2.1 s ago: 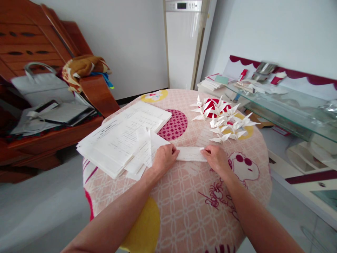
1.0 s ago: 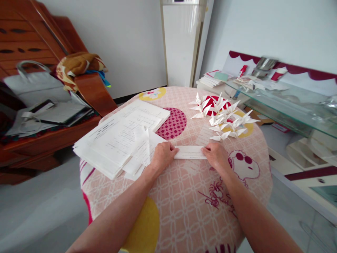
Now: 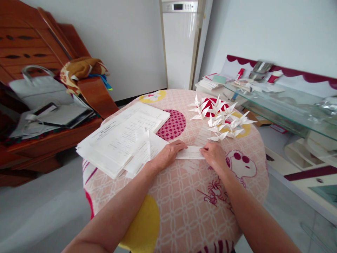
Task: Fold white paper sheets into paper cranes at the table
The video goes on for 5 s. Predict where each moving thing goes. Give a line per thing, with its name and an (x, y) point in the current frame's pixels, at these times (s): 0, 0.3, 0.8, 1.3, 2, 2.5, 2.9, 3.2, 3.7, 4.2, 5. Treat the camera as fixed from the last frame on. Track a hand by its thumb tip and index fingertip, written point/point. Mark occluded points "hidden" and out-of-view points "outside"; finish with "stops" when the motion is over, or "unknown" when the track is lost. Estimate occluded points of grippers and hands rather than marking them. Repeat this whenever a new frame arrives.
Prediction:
small white paper square: (191, 153) (192, 152) (191, 153) (188, 152) (189, 153) (186, 155) (189, 154) (192, 160) (192, 162) (191, 154) (191, 155)
left hand: (179, 150)/(188, 149) (178, 157)/(190, 156) (181, 163)/(191, 161) (180, 163)/(190, 161) (173, 157)/(173, 159) (180, 158)/(185, 139) (178, 159)/(185, 156) (177, 165)/(187, 164) (181, 170)/(191, 168) (179, 154)/(179, 147) (177, 154)/(175, 140)
right hand: (202, 148)/(203, 151) (202, 148)/(204, 151) (200, 147)/(199, 149) (194, 159)/(191, 159) (208, 155)/(206, 155) (194, 154)/(186, 152) (199, 153)/(197, 154) (201, 159)/(197, 162) (208, 168)/(197, 171) (203, 156)/(200, 148) (203, 155)/(200, 154)

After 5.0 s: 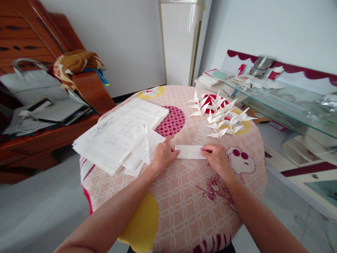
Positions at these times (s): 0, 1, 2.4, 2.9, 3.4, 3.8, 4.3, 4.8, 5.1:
small white paper square: (190, 152) (190, 152) (190, 151) (190, 152) (192, 154) (188, 137) (183, 148) (181, 149) (180, 149)
left hand: (176, 150)/(174, 137) (177, 151)/(180, 137) (182, 161)/(189, 161) (167, 156)/(173, 161) (178, 152)/(182, 133) (182, 148)/(187, 141) (176, 144)/(175, 132) (174, 144)/(174, 134) (173, 142)/(173, 134)
right hand: (202, 152)/(199, 151) (202, 151)/(199, 150) (198, 158)/(195, 159) (211, 158)/(208, 159) (202, 148)/(202, 136) (202, 141)/(197, 140) (199, 144)/(196, 146) stops

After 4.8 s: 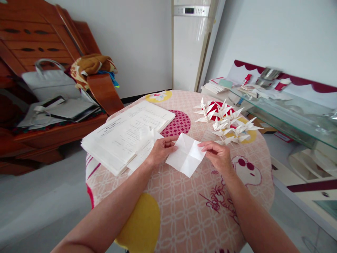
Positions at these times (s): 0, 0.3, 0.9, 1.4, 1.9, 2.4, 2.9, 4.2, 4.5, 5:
small white paper square: (186, 155) (186, 154) (190, 145) (187, 147) (189, 149) (188, 150) (189, 151) (187, 157) (186, 160) (187, 161)
left hand: (180, 148)/(180, 139) (179, 146)/(179, 139) (174, 138)/(180, 139) (179, 143)/(176, 132) (185, 150)/(181, 142) (184, 147)/(183, 144) (184, 145)/(184, 143) (186, 150)/(187, 150) (187, 152)/(187, 153) (189, 153)/(190, 152)
right hand: (205, 152)/(202, 152) (205, 152)/(203, 153) (204, 148)/(204, 147) (201, 150)/(200, 142) (198, 151)/(198, 144) (195, 150)/(194, 147) (196, 150)/(196, 147) (197, 153)/(191, 151) (196, 156)/(189, 153) (195, 157)/(190, 156)

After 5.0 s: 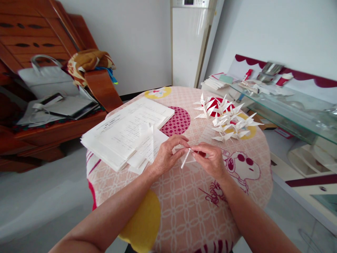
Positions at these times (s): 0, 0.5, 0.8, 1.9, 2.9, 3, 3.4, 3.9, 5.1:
left hand: (188, 149)/(189, 148) (190, 150)/(189, 152) (190, 151)/(188, 152) (186, 146)/(182, 147) (188, 150)/(186, 143) (187, 151)/(186, 145) (185, 151)/(185, 146) (182, 152)/(186, 149) (179, 171)/(193, 173)
right hand: (194, 153)/(189, 151) (193, 154)/(192, 157) (193, 154)/(191, 158) (192, 154)/(194, 157) (196, 152)/(197, 152) (196, 153)/(197, 152) (194, 152)/(195, 153) stops

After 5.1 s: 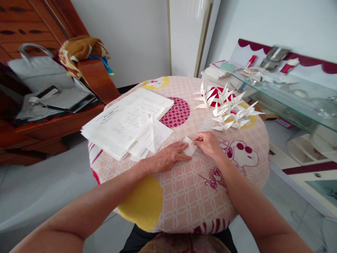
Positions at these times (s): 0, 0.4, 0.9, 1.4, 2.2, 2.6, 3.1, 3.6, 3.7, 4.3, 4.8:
left hand: (180, 160)/(192, 161) (185, 145)/(188, 135) (188, 145)/(191, 130) (191, 140)/(197, 128) (192, 151)/(194, 150) (192, 148)/(192, 151) (187, 148)/(188, 151) (184, 147)/(184, 150) stops
right hand: (194, 142)/(194, 144) (194, 144)/(194, 144) (195, 145)/(196, 145) (196, 148)/(201, 153) (200, 148)/(194, 151) (198, 150)/(195, 152) (197, 147)/(197, 150) stops

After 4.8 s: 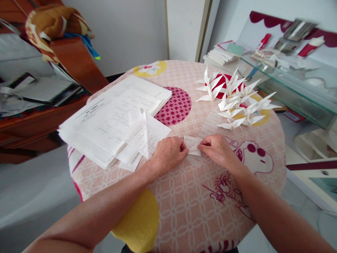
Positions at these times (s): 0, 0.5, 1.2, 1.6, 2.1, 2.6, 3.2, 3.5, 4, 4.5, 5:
left hand: (184, 149)/(182, 151) (184, 148)/(182, 151) (184, 149)/(191, 147) (188, 152)/(194, 153) (180, 151)/(187, 158) (196, 142)/(197, 135) (194, 138)/(193, 137) (195, 145)/(192, 143) (190, 143)/(187, 147) (184, 138)/(182, 140) (185, 146)/(191, 146)
right hand: (201, 147)/(201, 152) (200, 146)/(201, 151) (199, 145)/(200, 148) (198, 148)/(201, 149) (204, 148)/(203, 148) (204, 147)/(201, 138) (199, 142)/(199, 144) (200, 142)/(201, 147) (197, 145)/(195, 141) (196, 137)/(192, 127) (198, 143)/(189, 146)

